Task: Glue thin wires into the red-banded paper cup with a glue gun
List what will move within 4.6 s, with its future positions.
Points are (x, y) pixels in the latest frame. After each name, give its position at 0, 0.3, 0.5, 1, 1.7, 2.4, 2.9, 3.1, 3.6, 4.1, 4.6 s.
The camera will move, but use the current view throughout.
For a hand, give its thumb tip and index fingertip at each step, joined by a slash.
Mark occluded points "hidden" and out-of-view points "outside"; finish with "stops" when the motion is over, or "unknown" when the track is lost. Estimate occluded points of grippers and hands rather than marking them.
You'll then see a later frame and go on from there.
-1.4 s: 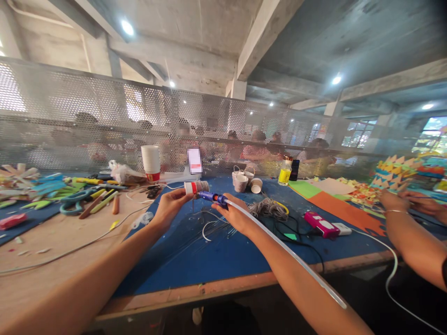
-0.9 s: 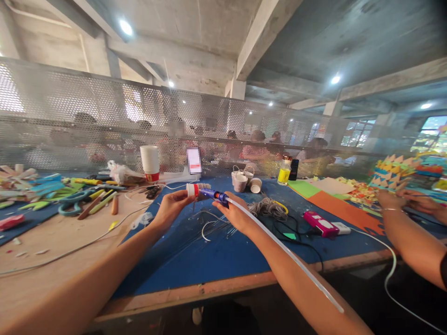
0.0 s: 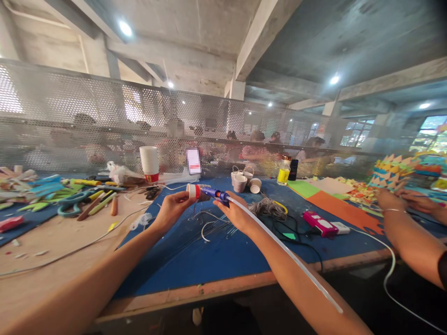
red-banded paper cup wrapped in twine: (195, 192) (198, 192) (197, 191) (194, 189) (197, 189) (203, 192) (206, 204) (207, 205) (209, 208) stops
blue glue gun with long glue stick: (220, 195) (223, 193) (227, 191) (226, 196) (227, 204) (236, 208) hidden hidden hidden hidden hidden
left hand: (198, 198)/(199, 195) (197, 197)/(198, 196) (195, 196)/(196, 196) (191, 193)/(193, 191) (194, 195)/(196, 191) (200, 199)/(202, 195) (204, 203)/(208, 201) (205, 207)/(209, 206) (205, 210)/(208, 211) stops
right hand: (215, 203)/(221, 202) (217, 200)/(221, 199) (223, 196)/(228, 194) (232, 206)/(233, 197) (232, 208)/(232, 200) (203, 214)/(203, 210) (214, 200)/(214, 202) (215, 200)/(215, 202) stops

